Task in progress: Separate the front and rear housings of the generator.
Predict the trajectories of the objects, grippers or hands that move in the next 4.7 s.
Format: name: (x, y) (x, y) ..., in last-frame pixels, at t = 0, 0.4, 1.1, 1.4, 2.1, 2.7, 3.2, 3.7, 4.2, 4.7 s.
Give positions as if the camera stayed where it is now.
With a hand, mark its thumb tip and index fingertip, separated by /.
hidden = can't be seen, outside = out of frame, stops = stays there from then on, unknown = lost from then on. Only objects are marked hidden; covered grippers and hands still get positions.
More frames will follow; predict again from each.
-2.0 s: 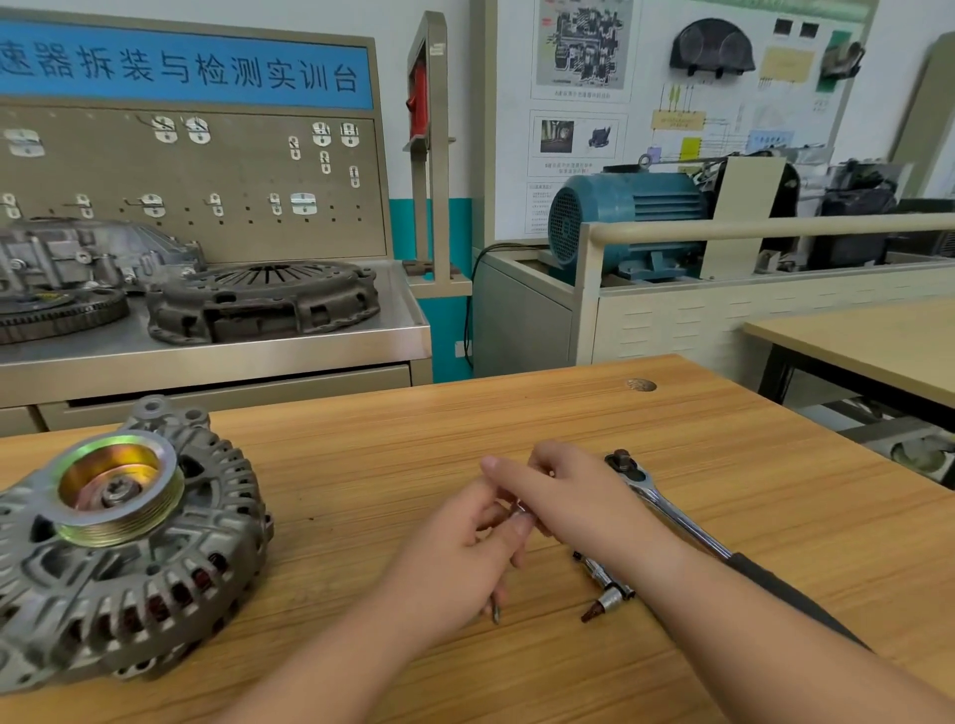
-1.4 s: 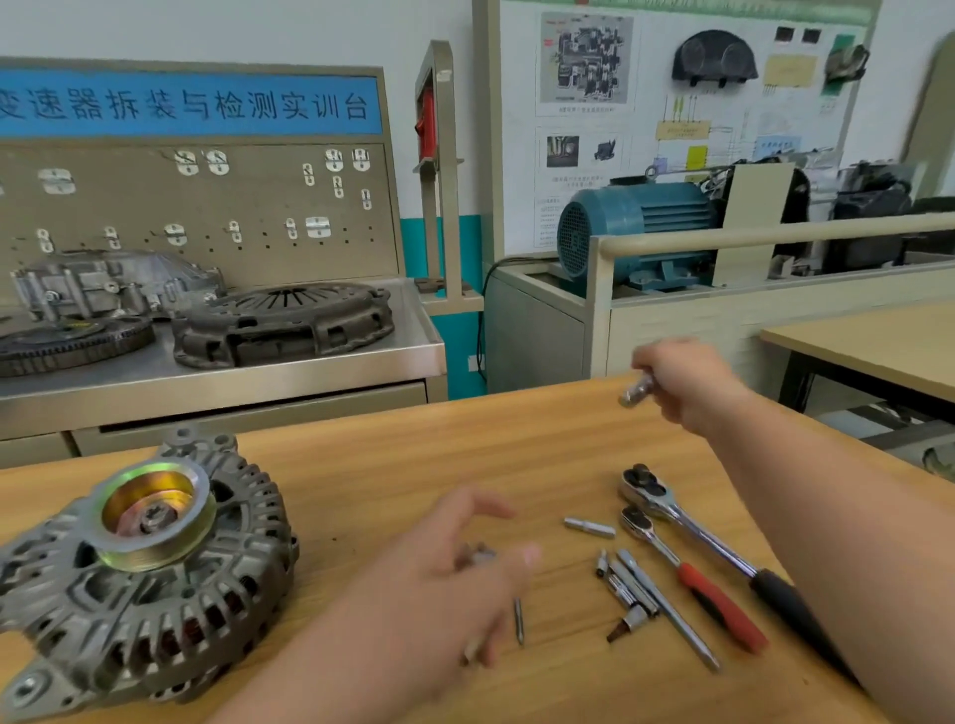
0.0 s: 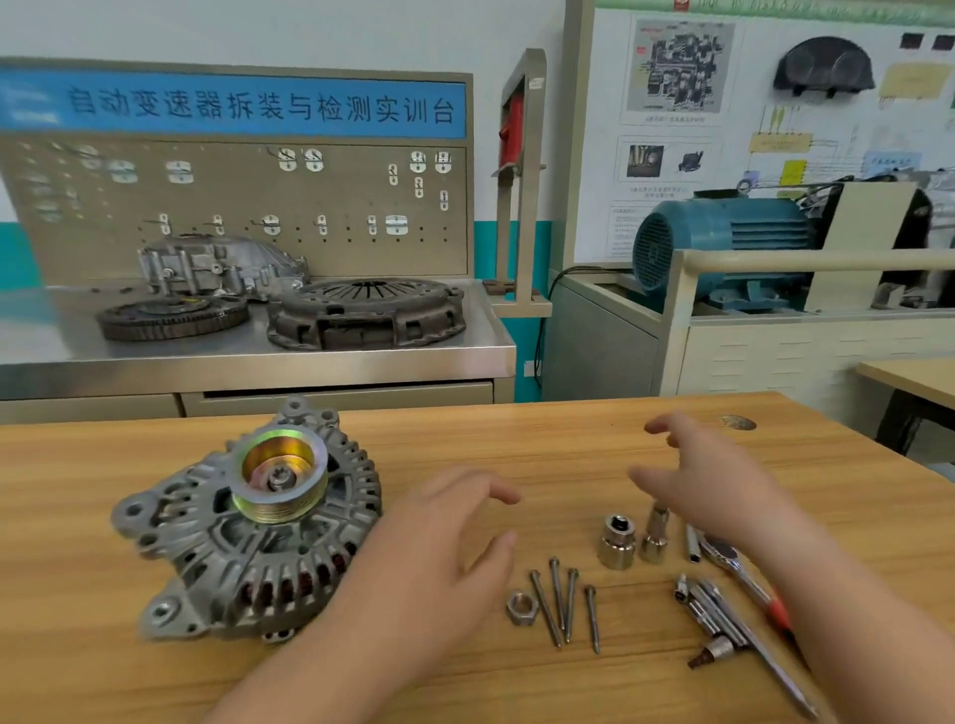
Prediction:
generator body with front housing, rotor and copper windings: (261, 530) (261, 530) (284, 522) (291, 520) (273, 533) (264, 520) (268, 534) (285, 532) (232, 586) (261, 620)
gray vented rear housing cover: hidden hidden hidden hidden hidden hidden (224, 461) (242, 460) (204, 510) (252, 539)
gold and silver belt pulley: (279, 472) (256, 467) (383, 344) (494, 512) (485, 517) stops
left hand: (529, 522)/(546, 493) (226, 568)/(195, 449) (275, 593)/(212, 462) (292, 582)/(222, 462) (113, 499)/(190, 500) (135, 536)/(177, 469) (164, 565)/(169, 426) (161, 482)/(198, 498) (106, 469)/(129, 483) (139, 517)/(155, 501)
right hand: (622, 466)/(636, 419) (214, 505)/(278, 415) (347, 351)/(370, 324) (476, 531)/(472, 495) (336, 406)/(359, 398) (260, 457)/(287, 433) (362, 537)/(320, 418) (270, 427)/(265, 486) (275, 503)/(275, 455) (313, 475)/(303, 460)

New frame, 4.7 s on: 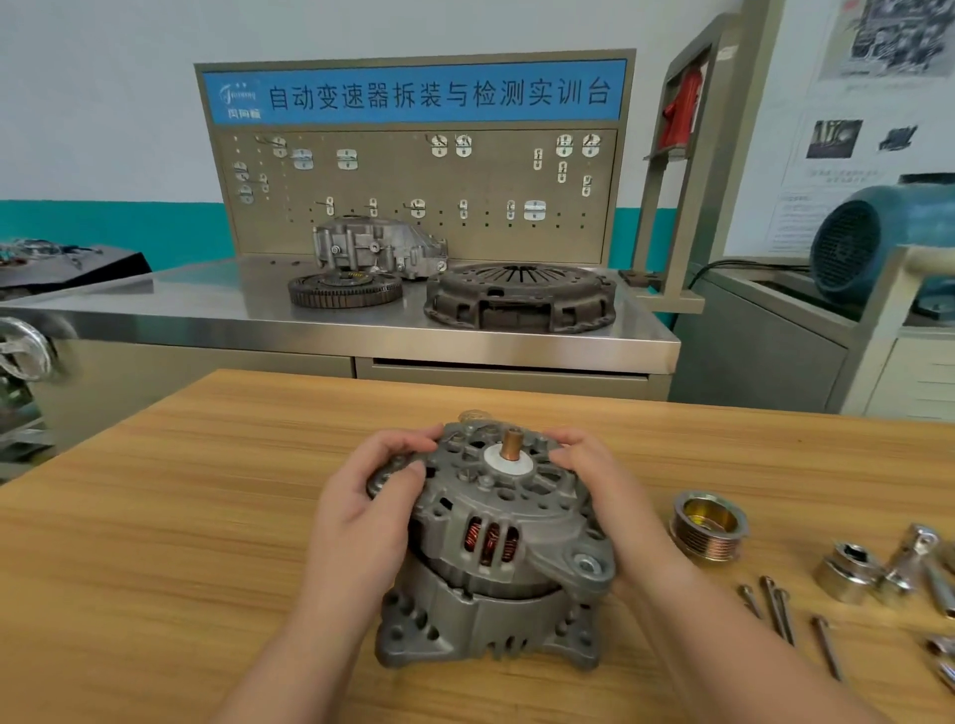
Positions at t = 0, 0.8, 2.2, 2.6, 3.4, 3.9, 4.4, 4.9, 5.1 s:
generator body with front housing, rotor and copper windings: (492, 575) (487, 590) (485, 593) (478, 573) (486, 578) (504, 562) (500, 569) stops
gray vented rear housing cover: (500, 500) (495, 519) (479, 513) (475, 485) (482, 497) (502, 473) (496, 487) stops
left hand: (412, 463)/(442, 452) (388, 469)/(421, 442) (382, 502)/(399, 573) (372, 485)/(384, 542) (407, 491)/(394, 539) (402, 469)/(421, 507) (377, 432)/(391, 456) (425, 411)/(459, 406) (433, 421)/(467, 416)
right hand: (543, 450)/(531, 434) (539, 444)/(550, 420) (576, 473)/(591, 558) (580, 462)/(581, 534) (574, 473)/(571, 550) (583, 481)/(569, 505) (589, 444)/(581, 501) (613, 453)/(591, 432) (597, 452)/(602, 449)

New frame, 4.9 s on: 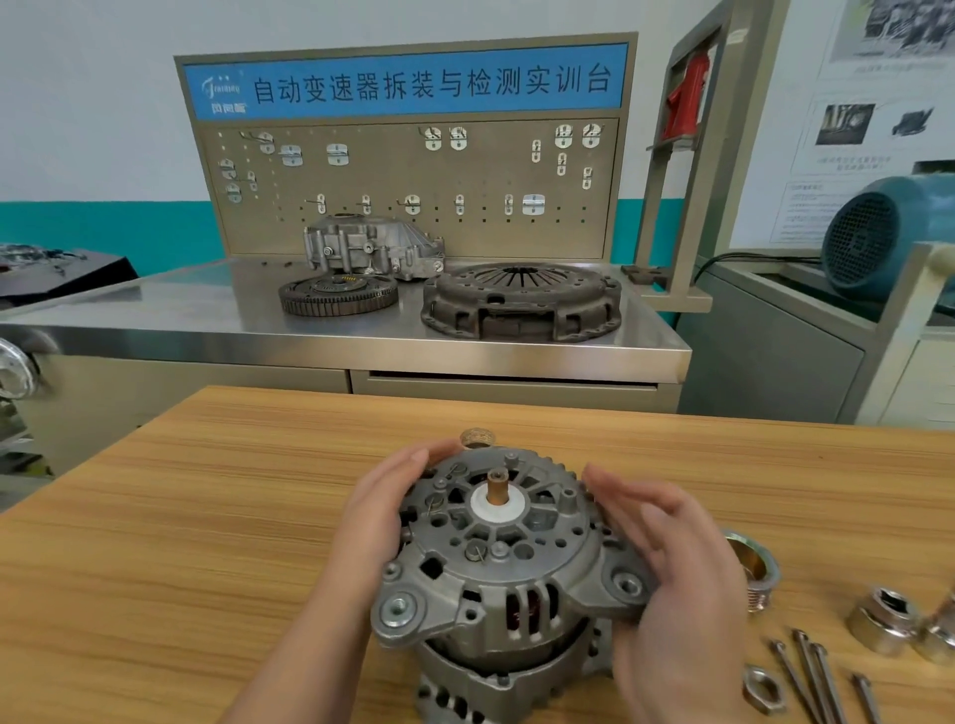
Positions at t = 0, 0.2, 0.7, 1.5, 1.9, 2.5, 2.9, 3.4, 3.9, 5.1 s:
generator body with front housing, rotor and copper windings: (504, 642) (505, 638) (494, 586) (494, 635) (482, 640) (522, 550) (522, 493) (444, 450) (442, 485) (452, 515)
gray vented rear housing cover: (504, 545) (502, 547) (475, 490) (471, 544) (457, 540) (493, 460) (474, 436) (380, 437) (384, 456) (398, 490)
left hand: (423, 455)/(460, 447) (432, 464)/(470, 457) (367, 406)/(432, 391) (370, 472)/(422, 461) (354, 450)/(415, 463) (413, 414)/(451, 437) (474, 479)/(463, 421) (383, 445)/(369, 443) (359, 428)/(370, 460) (443, 384)/(431, 390)
right hand: (634, 508)/(610, 492) (616, 507)/(622, 507) (626, 393)/(609, 393) (547, 485)/(529, 451) (561, 494)/(531, 482) (572, 394)/(545, 373) (518, 351)/(494, 344) (484, 406)/(492, 421) (467, 416)/(474, 415) (469, 453)/(478, 446)

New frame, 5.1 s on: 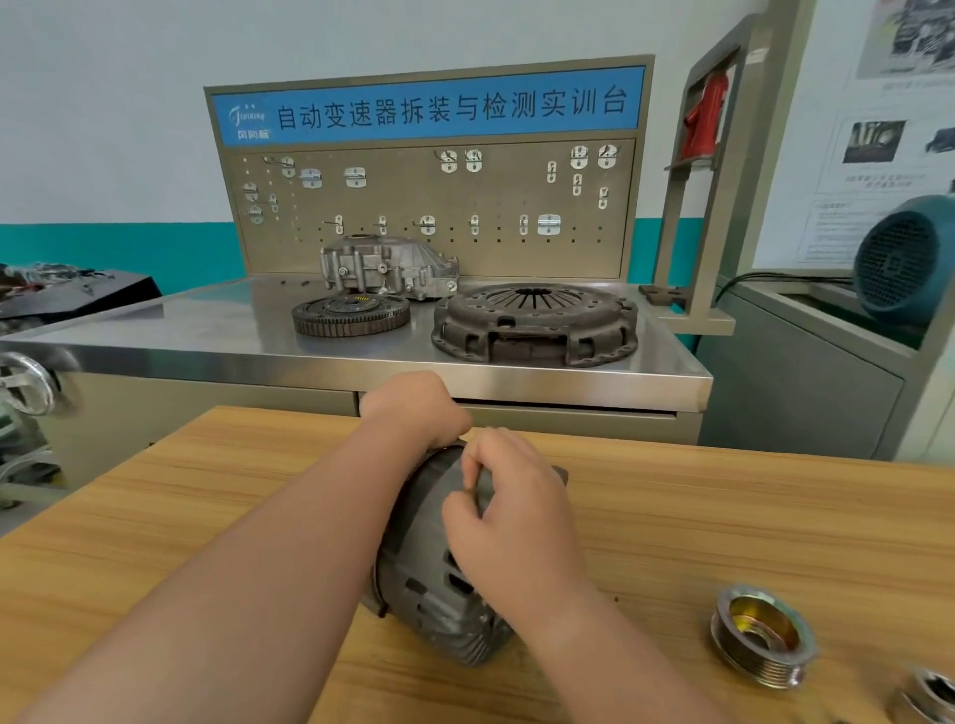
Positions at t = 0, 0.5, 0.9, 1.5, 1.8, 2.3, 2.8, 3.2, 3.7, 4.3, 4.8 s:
generator body with front housing, rotor and copper windings: (448, 560) (437, 566) (417, 605) (376, 648) (367, 657) (395, 589) (403, 599) (412, 602) (400, 638) (408, 652) (378, 688)
gray vented rear housing cover: (391, 530) (386, 536) (359, 508) (393, 497) (403, 498) (362, 503) (320, 552) (320, 610) (302, 633) (285, 631) (268, 630)
left hand: (446, 413)/(433, 419) (443, 416)/(429, 422) (382, 423)/(348, 466) (399, 424)/(361, 460) (425, 439)/(395, 453) (365, 431)/(326, 486) (432, 428)/(383, 434) (401, 434)/(408, 446) (386, 436)/(400, 429) (413, 437)/(426, 435) (351, 511)/(348, 513)
right hand: (465, 496)/(472, 491) (459, 507)/(469, 509) (480, 457)/(487, 435) (394, 527)/(444, 575) (403, 545)/(439, 575) (404, 540)/(433, 553) (320, 647)/(336, 642) (329, 656)/(352, 672) (406, 507)/(393, 524) (435, 516)/(426, 532) (243, 589)/(314, 566)

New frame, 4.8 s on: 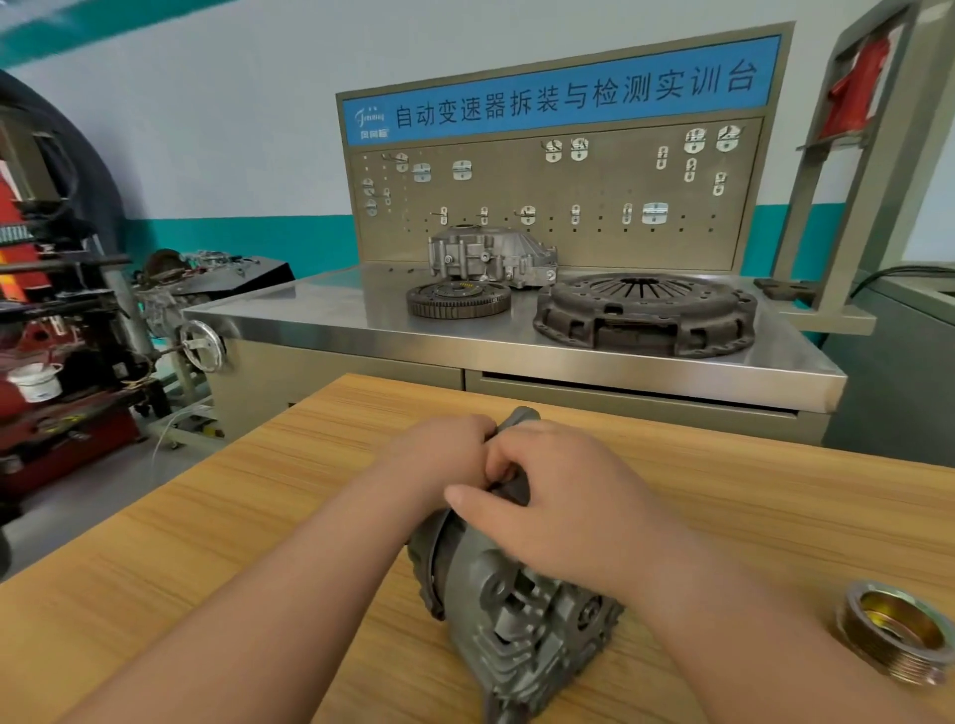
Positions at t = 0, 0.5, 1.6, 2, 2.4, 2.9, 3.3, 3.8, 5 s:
generator body with front housing, rotor and copper windings: (522, 597) (504, 595) (557, 567) (575, 532) (583, 587) (619, 599) (635, 609) (638, 621) (644, 616)
gray vented rear housing cover: (436, 537) (446, 525) (481, 503) (570, 445) (586, 504) (619, 507) (644, 514) (641, 526) (652, 534)
left hand: (487, 460)/(485, 461) (528, 418)/(501, 463) (420, 525)/(446, 563) (466, 468)/(496, 444) (498, 481)/(510, 548) (523, 500)/(530, 598) (548, 496)/(556, 578) (522, 540)/(551, 537) (550, 539)/(568, 513)
right hand: (441, 491)/(479, 489) (487, 514)/(480, 508) (514, 415)/(511, 469) (615, 387)/(586, 388) (646, 496)/(615, 560) (682, 513)/(692, 587) (709, 528)/(702, 600) (636, 443)/(631, 413) (547, 441)/(546, 454)

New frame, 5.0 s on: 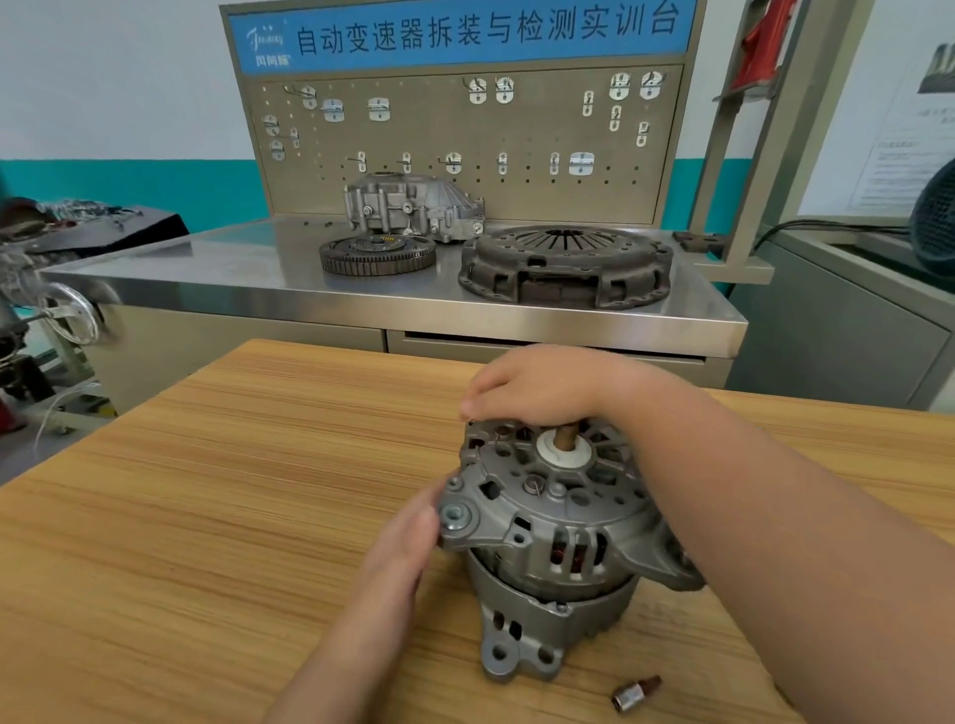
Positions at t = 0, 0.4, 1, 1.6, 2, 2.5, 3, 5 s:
generator body with front housing, rotor and copper windings: (552, 575) (550, 592) (543, 582) (543, 582) (543, 582) (543, 582) (543, 582) (552, 553)
gray vented rear housing cover: (560, 493) (553, 489) (553, 438) (409, 372) (282, 373) (342, 508) stops
small chrome socket with brown bit: (636, 693) (636, 693) (636, 693) (636, 693) (636, 693) (636, 693) (640, 715) hidden
left hand: (449, 510)/(479, 477) (539, 593)/(505, 493) (580, 556)/(519, 450) (316, 446)/(335, 418) (225, 417)/(220, 364) (342, 575)/(305, 519) (495, 536)/(462, 457) (555, 627)/(492, 430)
right hand: (455, 402)/(459, 415) (619, 423)/(619, 489) (606, 358)/(625, 414) (469, 327)/(512, 335) (368, 390)/(379, 307) (598, 416)/(598, 416) (603, 693)/(614, 662) (512, 460)/(598, 473)

